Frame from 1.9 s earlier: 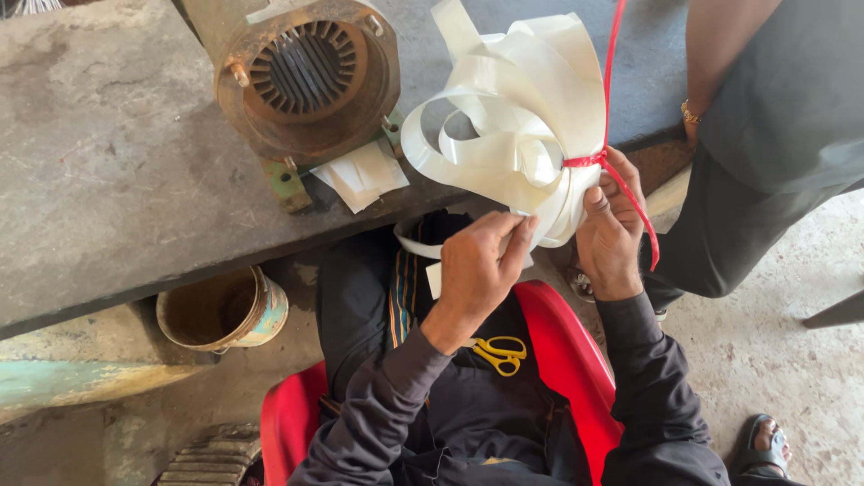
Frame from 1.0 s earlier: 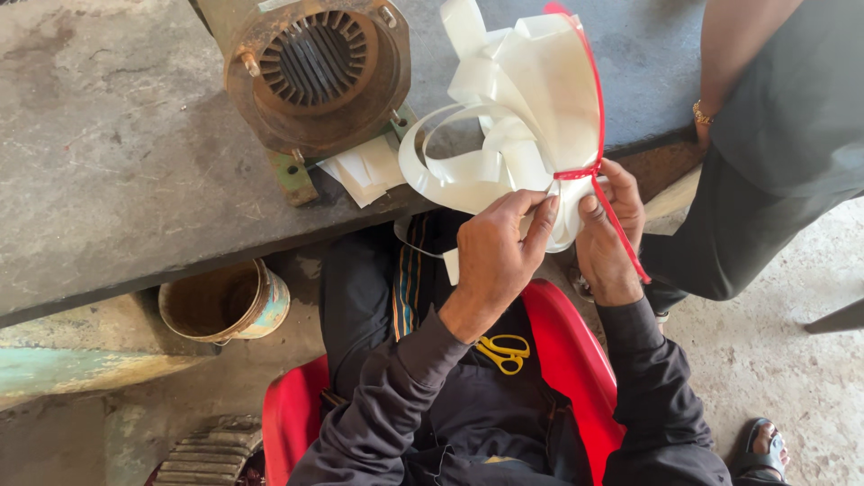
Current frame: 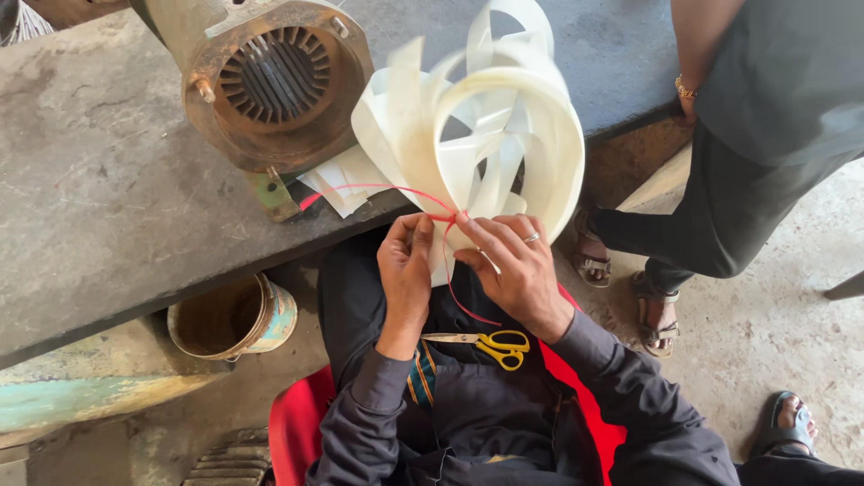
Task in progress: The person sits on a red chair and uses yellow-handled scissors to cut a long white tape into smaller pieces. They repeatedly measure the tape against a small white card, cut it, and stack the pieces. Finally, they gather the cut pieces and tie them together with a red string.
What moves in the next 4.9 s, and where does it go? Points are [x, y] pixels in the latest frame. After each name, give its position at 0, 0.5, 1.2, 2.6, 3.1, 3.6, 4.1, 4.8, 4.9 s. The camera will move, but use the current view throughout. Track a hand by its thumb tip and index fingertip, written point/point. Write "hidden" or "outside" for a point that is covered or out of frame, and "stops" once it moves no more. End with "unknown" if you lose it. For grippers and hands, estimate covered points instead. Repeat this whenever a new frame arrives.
bundle of white tape tied with red string: [473, 142] [498, 195] [472, 347] [469, 339] [457, 333] [458, 332] [463, 328] [457, 328] [450, 325]
left hand: [426, 218]/[438, 223] [444, 225]/[458, 232] [421, 277]/[441, 295] [432, 329]/[416, 309] [431, 328]/[412, 307] [423, 322]/[407, 306] [422, 329]/[403, 310] [413, 322]/[397, 303] [399, 317]/[386, 302]
right hand: [460, 254]/[460, 216] [520, 240]/[526, 214] [481, 310]/[473, 262] [488, 308]/[469, 290] [478, 308]/[463, 279] [469, 318]/[465, 280] [535, 283]/[524, 259] [525, 254]/[519, 256] [597, 220]/[587, 215]

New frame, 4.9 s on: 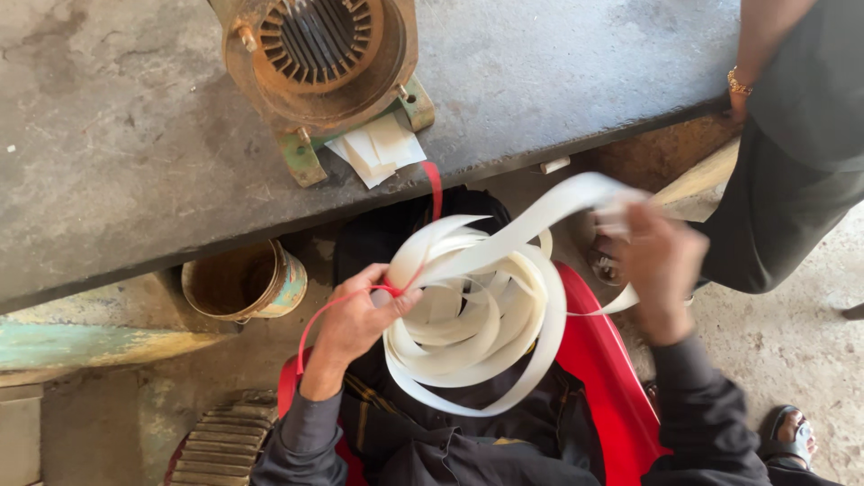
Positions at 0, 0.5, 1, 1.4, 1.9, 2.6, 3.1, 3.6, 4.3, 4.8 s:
bundle of white tape tied with red string: [468, 308] [463, 306] [458, 291] [450, 278] [464, 296] [472, 303] [469, 306] [492, 290] [495, 289] [514, 271]
left hand: [418, 296]/[404, 280] [414, 291]/[401, 274] [405, 288]/[394, 270] [399, 282]/[392, 265] [441, 310]/[422, 269] [436, 293]/[449, 284] [434, 288]/[450, 265] [455, 265]/[455, 232] [476, 249]/[498, 260] [476, 223]/[517, 227]
right hand: [628, 212]/[618, 207] [565, 265]/[570, 240] [602, 254]/[585, 236] [683, 218]/[669, 219] [539, 275]/[543, 239] [507, 255]/[487, 243] [487, 260]/[487, 221] [456, 351]/[467, 338] [524, 382]/[514, 370] [493, 432]/[483, 424]

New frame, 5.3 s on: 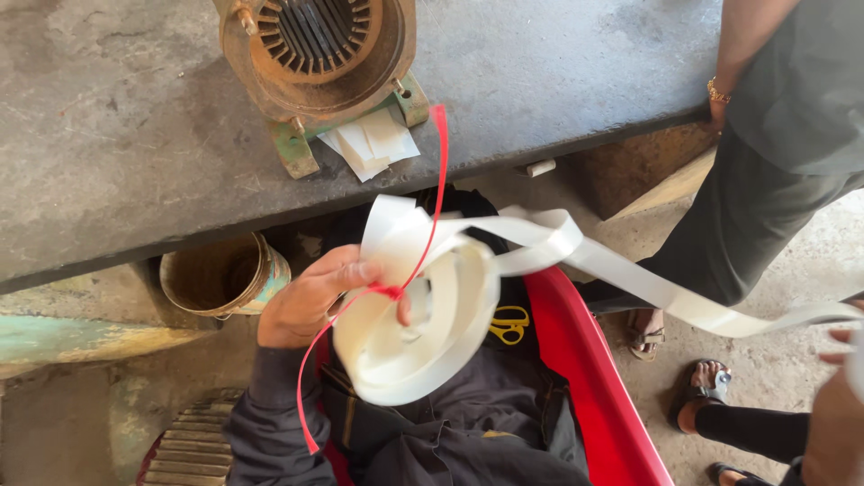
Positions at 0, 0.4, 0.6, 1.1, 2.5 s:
bundle of white tape tied with red string: [419, 304] [430, 306] [435, 311] [437, 317] [382, 346]
left hand: [371, 269]/[405, 283] [407, 300]/[425, 302] [432, 303]/[438, 327] [430, 323]/[444, 346] [326, 409]/[354, 365]
right hand: [769, 387]/[750, 372] [701, 324]/[682, 297] [553, 290]/[536, 256] [507, 285]/[472, 259] [666, 356]/[660, 310]

